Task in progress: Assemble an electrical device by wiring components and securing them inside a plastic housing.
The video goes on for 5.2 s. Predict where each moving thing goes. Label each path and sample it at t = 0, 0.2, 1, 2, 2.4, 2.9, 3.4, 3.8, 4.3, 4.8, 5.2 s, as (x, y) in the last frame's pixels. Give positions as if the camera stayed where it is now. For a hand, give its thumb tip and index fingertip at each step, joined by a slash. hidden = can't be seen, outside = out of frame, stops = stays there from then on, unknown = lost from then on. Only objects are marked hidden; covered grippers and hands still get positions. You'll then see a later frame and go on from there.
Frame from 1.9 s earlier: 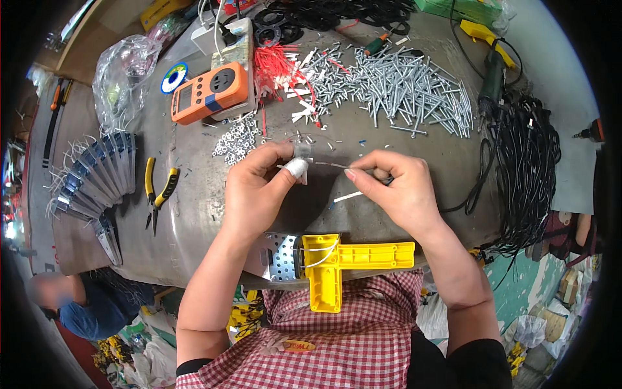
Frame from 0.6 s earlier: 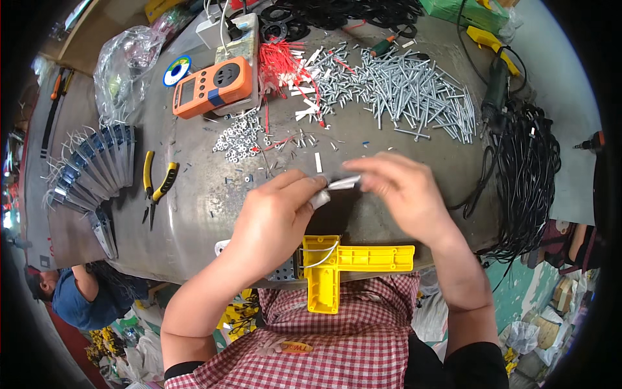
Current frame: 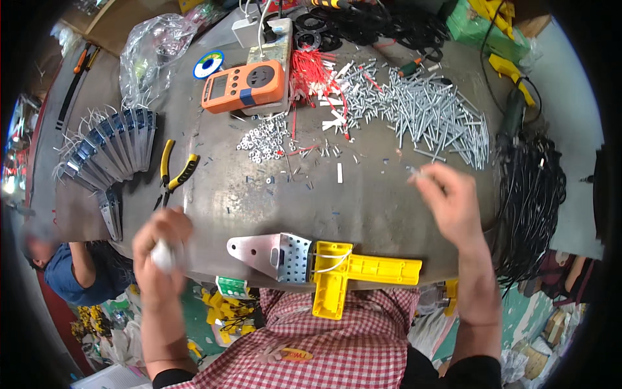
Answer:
yellow plastic housing with metal plate: (332, 265) (332, 265) (332, 265) (332, 265) (332, 265) (338, 270) (335, 253) (335, 253) (333, 257) (334, 255) (334, 250)
black power cord: (423, 176) (378, 177) (389, 175) (411, 196) (392, 237) (397, 224) (389, 206) (386, 214) (380, 207) (382, 223) (466, 221)
short red wire with small component: (294, 152) (294, 152) (308, 143) (380, 180) (343, 205) (320, 269) (334, 238) (344, 212) (312, 246) (326, 243) (322, 248)
left hand: (196, 245)/(193, 225) (236, 189)/(244, 165) (283, 156)/(286, 144) (343, 196)/(342, 160) (318, 214)/(318, 204) (335, 247)/(334, 235) (330, 228)/(327, 218) (330, 223)/(327, 213) (334, 231)/(322, 199) (328, 225)/(335, 190) (327, 223)/(322, 182)
right hand: (400, 194)/(397, 186) (373, 185)/(369, 178) (364, 175)/(362, 171) (365, 184)/(364, 181) (362, 236)/(363, 229) (357, 239)/(360, 228) (359, 215)/(358, 205) (357, 220)/(355, 211) (349, 219)/(352, 215) (361, 225)/(364, 214) (349, 216)/(351, 214)

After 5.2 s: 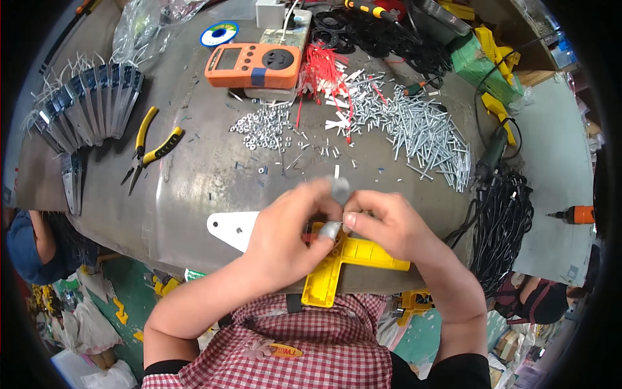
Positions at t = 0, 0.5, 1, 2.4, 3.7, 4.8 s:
yellow plastic housing with metal plate: (335, 251) (336, 241) (331, 240) (342, 244) (338, 237) (332, 226)
black power cord: (454, 234) (455, 228) (351, 208) (411, 213) stops
short red wire with small component: (322, 248) (320, 257) (303, 214) (317, 198) stops
left hand: (325, 223)/(331, 181) (324, 219)/(333, 180) (323, 219)/(317, 175) (330, 257)/(341, 227) (322, 252)/(340, 220) (325, 252)/(337, 237)
right hand: (347, 219)/(346, 217) (343, 209)/(344, 205) (340, 219)/(345, 210) (358, 250)/(365, 241) (353, 250)/(358, 233) (356, 240)/(361, 219)

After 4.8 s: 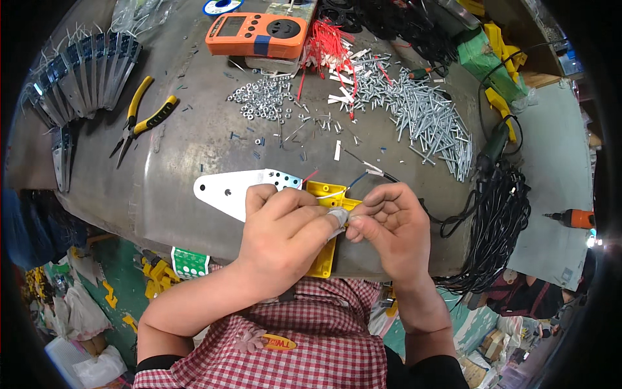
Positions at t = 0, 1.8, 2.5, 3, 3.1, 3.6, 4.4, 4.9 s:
yellow plastic housing with metal plate: (330, 204) (343, 214) (335, 214) (323, 211) (323, 211) (323, 211) (324, 222) (324, 220)
black power cord: (393, 178) (445, 226) (441, 216) (439, 224) (439, 223) (465, 216) (385, 211) (377, 210)
short red wire with small component: (310, 176) hidden hidden hidden hidden (307, 174) (319, 195) (326, 207)
left hand: (322, 233)/(336, 215) (329, 202)/(353, 171) (322, 195)/(314, 148) (294, 180)/(294, 133) (300, 178)/(306, 138) (300, 174)/(293, 140) (303, 204)/(316, 190) (304, 205)/(311, 172)
right hand: (356, 220)/(362, 198) (361, 212)/(366, 199) (350, 190)/(352, 180) (351, 216)/(357, 207) (350, 219)/(355, 211) (331, 173)/(323, 150) (351, 219)/(350, 180) (353, 211)/(350, 194)

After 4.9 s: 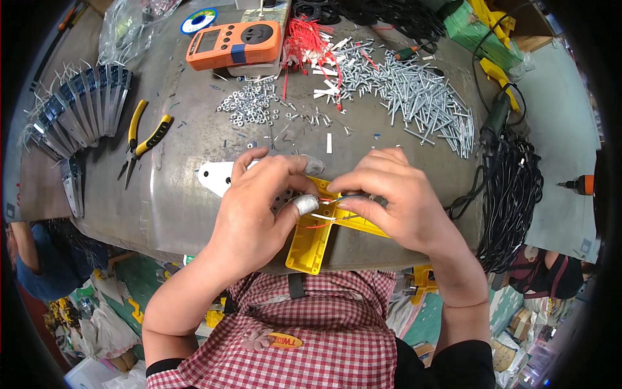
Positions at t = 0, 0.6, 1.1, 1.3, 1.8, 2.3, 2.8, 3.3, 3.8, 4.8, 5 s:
yellow plastic housing with metal plate: (319, 214) (319, 215) (329, 211) (326, 213) (335, 215) (328, 210) (321, 205) stops
black power cord: (374, 198) (382, 195) (386, 196) (445, 208) (458, 201) (455, 196) (408, 196) stops
black and yellow soldering iron: hidden hidden hidden hidden outside outside outside outside (441, 65) (390, 64) (392, 67)
thin solder wire: hidden hidden hidden hidden hidden hidden hidden hidden (314, 193) (323, 195) (326, 193)
left hand: (300, 202)/(299, 169) (308, 204)/(310, 191) (317, 205)/(320, 191) (316, 201)/(318, 190) (313, 203)/(314, 187) (314, 202)/(309, 189) (315, 190)/(314, 146) (280, 172)/(283, 152) (290, 194)/(287, 177) (293, 196)/(289, 174) (299, 196)/(296, 179)
right hand: (348, 202)/(342, 186) (346, 198)/(346, 190) (349, 193)/(351, 187) (343, 196)/(346, 188) (331, 198)/(332, 189) (335, 198)/(339, 192) (338, 118)/(345, 107) outside (457, 25)/(430, 26) (402, 28)/(383, 39) (404, 31)/(385, 41)

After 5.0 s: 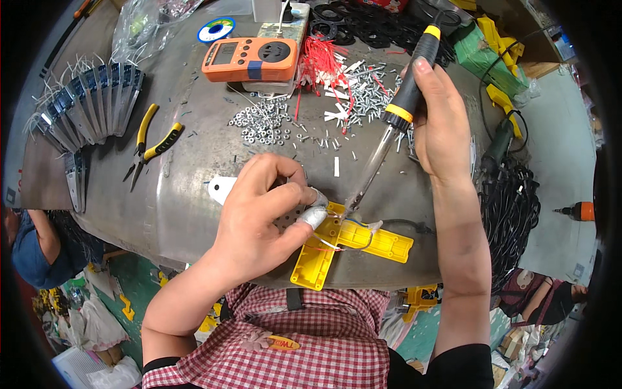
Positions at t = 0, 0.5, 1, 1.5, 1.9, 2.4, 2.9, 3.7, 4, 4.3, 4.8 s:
yellow plastic housing with metal plate: (326, 230) (326, 230) (326, 230) (326, 230) (321, 235) (322, 231) (313, 238) (317, 240) (319, 236) (316, 229) (321, 226)
black power cord: (407, 222) (407, 222) (407, 222) (407, 222) (407, 222) (431, 225) (378, 238) (425, 229) (439, 231) (435, 234) (437, 228)
black and yellow soldering iron: (406, 100) (397, 129) (397, 133) (427, 108) (433, 28) outside outside outside outside hidden hidden
thin solder wire: (331, 215) (332, 247) (334, 248) (261, 191) (214, 153) stops
left hand: (307, 218)/(305, 202) (309, 248)/(314, 232) (315, 253)/(320, 238) (274, 211)/(278, 197) (279, 257)/(296, 196) (321, 263)/(327, 199) (316, 257)/(314, 194) (304, 228)/(315, 209) (312, 227)/(315, 207) (320, 249)/(316, 235) (310, 250)/(312, 240)
right hand: (421, 64)/(401, 72) (409, 86)/(392, 95) (411, 84)/(396, 105) (450, 80)/(428, 80) (418, 32)/(426, 21) (383, 217)/(379, 208) (354, 235)/(347, 222) (340, 224)/(340, 215) (356, 240)/(358, 226) (350, 242)/(353, 234) (350, 237)/(352, 223)

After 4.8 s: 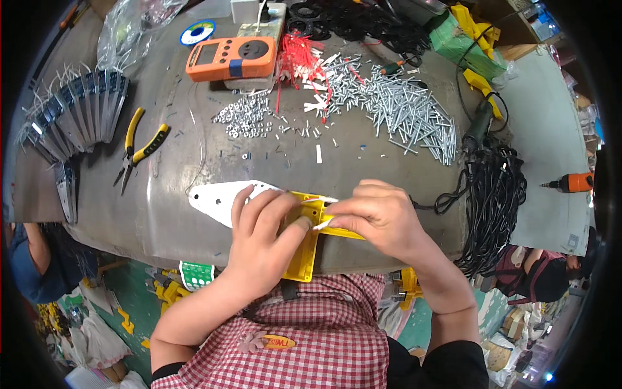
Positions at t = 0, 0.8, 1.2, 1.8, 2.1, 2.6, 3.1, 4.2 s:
yellow plastic housing with metal plate: (307, 214) (321, 216) (315, 231) (312, 217) (316, 218) (312, 215) (314, 214) (303, 206)
black power cord: (420, 205) (405, 198) stops
green-handled screwdriver: hidden (384, 50) (455, 221) (348, 265) (340, 265) (335, 258) (327, 260) (360, 227)
left hand: (298, 238)/(299, 227) (300, 219)/(313, 198) (308, 256)/(318, 237) (297, 227)/(314, 208) (297, 219)/(315, 199) (292, 224)/(311, 204) (293, 215)/(313, 194) (300, 259)/(309, 233)
right hand: (336, 222)/(337, 209) (385, 65)/(382, 45) (469, 211)/(432, 230) (350, 255)/(348, 239) (346, 251)/(346, 241) (342, 247)/(343, 238) (339, 247)/(340, 240) (352, 207)/(355, 233)

